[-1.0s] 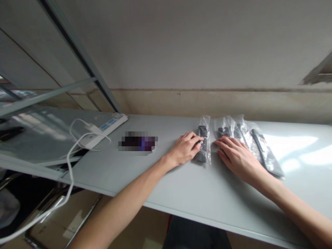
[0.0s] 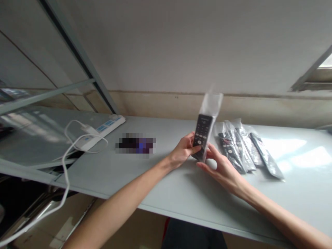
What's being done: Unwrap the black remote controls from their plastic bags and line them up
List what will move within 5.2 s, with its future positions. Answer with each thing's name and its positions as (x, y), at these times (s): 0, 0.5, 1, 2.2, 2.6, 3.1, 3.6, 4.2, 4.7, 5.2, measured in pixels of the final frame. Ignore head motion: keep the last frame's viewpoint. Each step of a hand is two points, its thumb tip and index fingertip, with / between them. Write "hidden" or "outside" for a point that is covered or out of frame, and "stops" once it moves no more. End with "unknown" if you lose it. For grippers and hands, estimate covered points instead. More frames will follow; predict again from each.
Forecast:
black remote control: (202, 138) (204, 137) (214, 122) (189, 142) (185, 154) (188, 163) (189, 165) (188, 161) (188, 161) (183, 170)
clear plastic bag: (206, 126) (199, 135) (209, 124) (239, 104) (223, 130) (202, 131) (191, 132) stops
left hand: (208, 149)/(204, 141) (188, 129)/(190, 128) (190, 130)/(188, 128) (197, 136)/(197, 134) (199, 141)/(193, 132) (193, 151)/(193, 138) (199, 145)/(199, 133) (192, 143)/(190, 133) (190, 138)/(192, 131) (188, 158)/(191, 144)
right hand: (198, 162)/(198, 142) (225, 141)/(221, 141) (236, 108)/(236, 107) (255, 124)/(265, 117) (231, 129)/(242, 123) (225, 129)/(232, 123) (212, 125)/(217, 116) (203, 148)/(201, 137) (204, 146)/(199, 143) (189, 164)/(190, 172)

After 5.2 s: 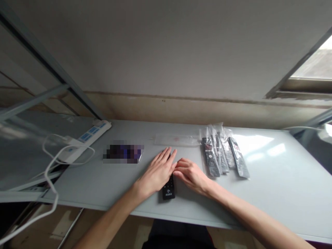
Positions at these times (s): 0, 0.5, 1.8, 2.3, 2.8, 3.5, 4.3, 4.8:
black remote control: (169, 178) (159, 171) hidden (150, 174) (150, 174) (150, 174) (155, 171) (157, 170)
black remote control: (210, 157) (210, 157) (213, 152) (198, 141) (190, 146) (187, 147) (196, 141) (197, 141)
clear plastic bag: (209, 153) (209, 153) (210, 144) (197, 135) (186, 142) (183, 144) (192, 136) (194, 136)
left hand: (173, 165)/(176, 152) (169, 166)/(173, 152) (175, 157)/(176, 145) (172, 154)/(180, 142) (168, 152)/(171, 140) (170, 155)/(177, 144) (164, 147)/(165, 132) (163, 150)/(168, 135)
right hand: (173, 175)/(174, 179) (197, 156)/(190, 160) (217, 167)/(215, 148) (197, 147)/(201, 135) (191, 153)/(196, 138) (191, 152)/(186, 145) (197, 148)/(197, 141) (198, 148)/(198, 141)

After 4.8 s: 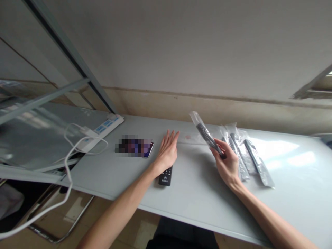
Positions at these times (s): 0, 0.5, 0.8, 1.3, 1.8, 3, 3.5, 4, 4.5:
black remote control: (211, 140) (198, 149) (200, 149) (200, 150) (202, 142) (186, 149) (185, 161) (188, 167) (188, 167)
clear plastic bag: (207, 135) (193, 147) (195, 148) (195, 148) (198, 142) (203, 130) (205, 134) (206, 135) (202, 135)
left hand: (173, 147)/(179, 132) (167, 128)/(188, 132) (180, 147)/(187, 135) (185, 145)/(187, 138) (184, 143)/(185, 136) (194, 150)/(191, 151) (191, 157)/(186, 138) (191, 159)/(197, 153) (186, 167)/(195, 155)
right hand: (212, 148)/(212, 140) (210, 159)/(197, 154) (212, 159)/(199, 154) (212, 157)/(199, 153) unknown

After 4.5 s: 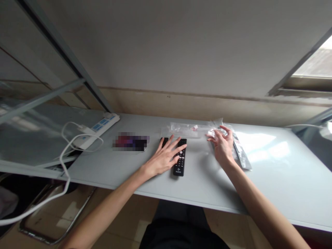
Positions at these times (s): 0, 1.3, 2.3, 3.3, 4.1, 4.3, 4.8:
black remote control: (218, 144) (218, 144) (218, 141) (199, 130) (188, 129) (189, 122) (180, 123)
clear plastic bag: (192, 129) (182, 129) (187, 132) (183, 129) stops
clear plastic bag: (216, 140) (216, 140) (217, 138) (196, 125) (183, 130) (184, 125) (189, 114)
left hand: (179, 157)/(186, 146) (170, 130)/(173, 126) (178, 140)/(177, 129) (177, 132)/(181, 124) (178, 133)/(179, 126) (174, 131)/(175, 125) (175, 133)/(177, 130)
right hand: (215, 130)/(221, 127) (196, 128)/(204, 120) (218, 153)/(220, 144) (203, 144)/(205, 127) (206, 124)/(203, 128) (208, 114)/(205, 117) (203, 85)/(203, 90)

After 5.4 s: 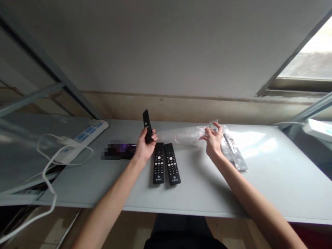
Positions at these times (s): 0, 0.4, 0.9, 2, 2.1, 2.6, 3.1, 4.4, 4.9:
black remote control: (148, 127) (153, 125) (154, 125) (154, 125) (153, 124) (153, 124) (152, 124) (188, 159) (179, 164)
clear plastic bag: (184, 133) (182, 137) (180, 137) stops
left hand: (149, 126)/(149, 130) (153, 126)/(153, 130) (155, 128)/(153, 129) (154, 128)/(153, 129) (154, 128)/(153, 129) (153, 127)/(153, 127) (153, 127)/(152, 127) (179, 160)/(170, 159) (175, 157)/(169, 159)
right hand: (206, 126)/(214, 123) (200, 133)/(207, 130) (196, 136)/(197, 129) (185, 145)/(182, 139) (188, 143)/(184, 141) (189, 138)/(185, 138) (184, 142)/(181, 136) (184, 146)/(192, 156) (180, 152)/(186, 163)

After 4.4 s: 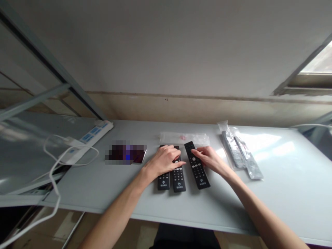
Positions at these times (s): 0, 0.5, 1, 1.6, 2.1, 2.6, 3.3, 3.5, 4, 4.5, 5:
black remote control: (197, 165) (186, 169) stops
black remote control: (247, 156) (247, 156) (247, 156) (256, 153) (195, 145) (192, 144) (196, 138) (187, 146) (168, 131) (160, 128) (159, 129)
clear plastic bag: (246, 154) (246, 154) (246, 154) (253, 149) (187, 141) (184, 141) (203, 132) (213, 124) (204, 122) (187, 138) (184, 137)
left hand: (186, 164)/(175, 164) (180, 161)/(175, 163) (179, 156)/(174, 163) (180, 155)/(176, 162) (183, 149)/(187, 147) (179, 144)/(179, 138) (180, 148)/(182, 142) (183, 151)/(184, 151) (168, 135)/(168, 135) (162, 130)/(160, 133) (160, 130)/(159, 133)
right hand: (191, 150)/(200, 161) (186, 156)/(192, 168) (208, 147)/(209, 150) (251, 151)/(257, 144) (198, 153)/(198, 140) (206, 142)/(202, 144) (225, 102)/(213, 109) (242, 88)/(227, 96) (228, 123)/(233, 118) (207, 133)/(207, 131) (190, 149)/(187, 138)

